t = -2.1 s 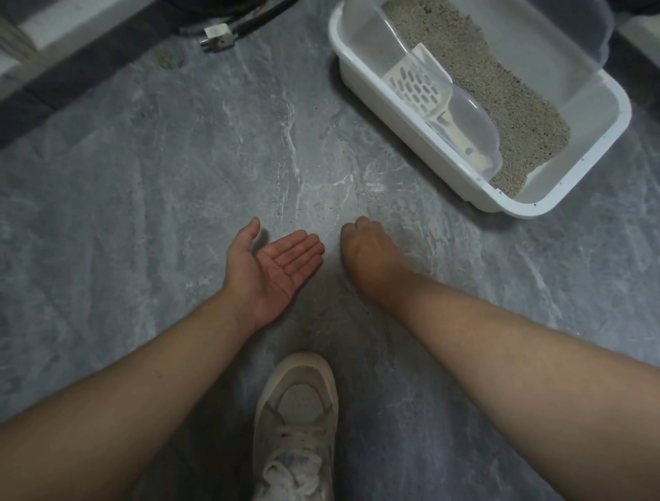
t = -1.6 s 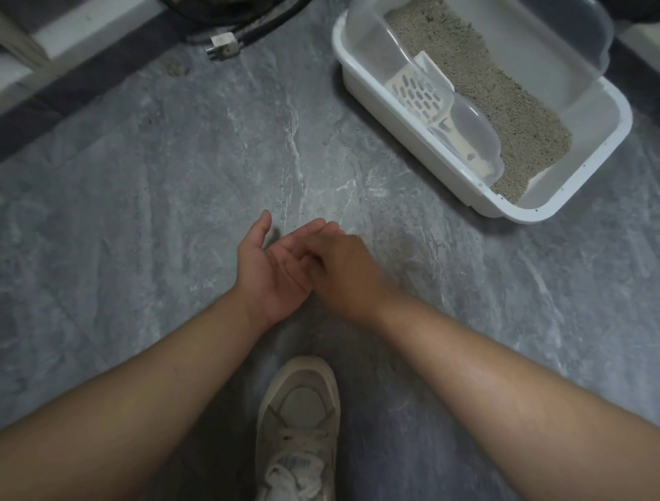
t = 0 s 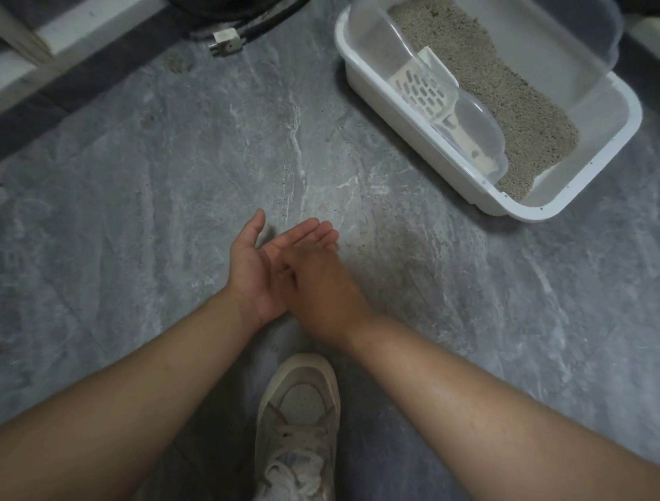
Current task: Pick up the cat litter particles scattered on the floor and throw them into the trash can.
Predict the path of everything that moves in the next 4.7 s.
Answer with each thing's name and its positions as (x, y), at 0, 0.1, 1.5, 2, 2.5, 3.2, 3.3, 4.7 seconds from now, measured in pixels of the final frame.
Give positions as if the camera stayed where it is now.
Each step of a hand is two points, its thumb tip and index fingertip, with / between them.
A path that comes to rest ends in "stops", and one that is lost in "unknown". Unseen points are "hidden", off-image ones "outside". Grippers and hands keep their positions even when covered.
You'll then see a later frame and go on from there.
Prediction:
left hand: (267, 212)/(320, 230) (263, 211)/(314, 227) (263, 218)/(311, 233) (259, 220)/(303, 233) (257, 221)/(301, 235) (271, 217)/(322, 234) (270, 214)/(322, 231) (273, 223)/(321, 238)

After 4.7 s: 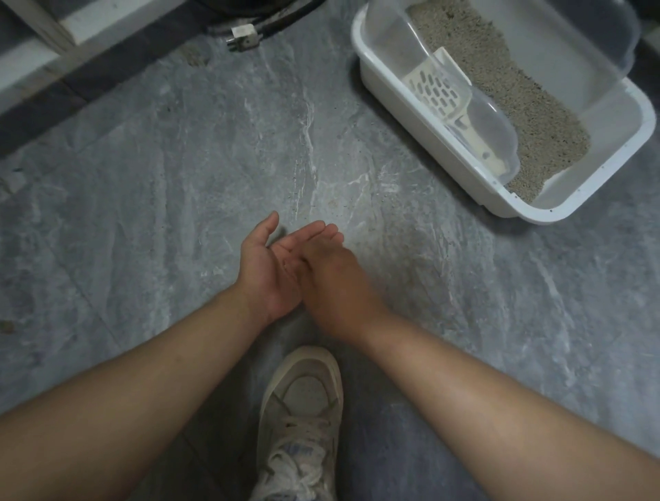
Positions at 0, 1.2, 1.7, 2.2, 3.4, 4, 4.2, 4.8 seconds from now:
small gray cat litter particles: hidden (285, 261) (306, 254) hidden hidden hidden hidden hidden
left hand: (284, 216)/(330, 232) (278, 214)/(322, 230) (295, 204)/(343, 219) unknown
right hand: (306, 254)/(303, 249) (375, 245)/(366, 241) (352, 241)/(340, 238) outside unknown

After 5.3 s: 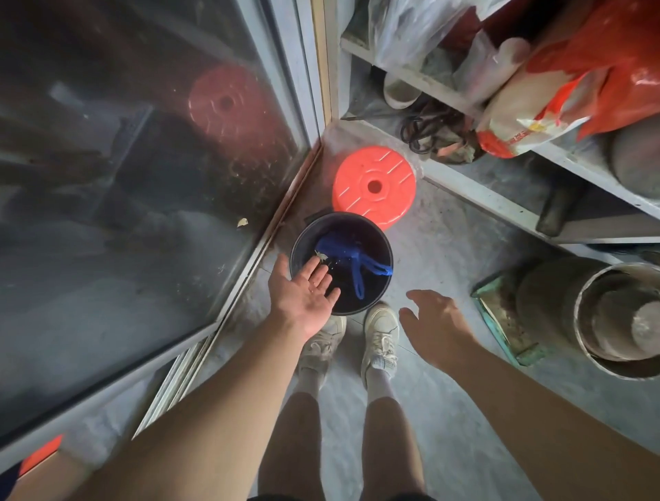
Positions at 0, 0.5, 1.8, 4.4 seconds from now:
right hand: (410, 308)/(413, 306) (326, 293)/(325, 267) (318, 255)/(318, 247) unknown

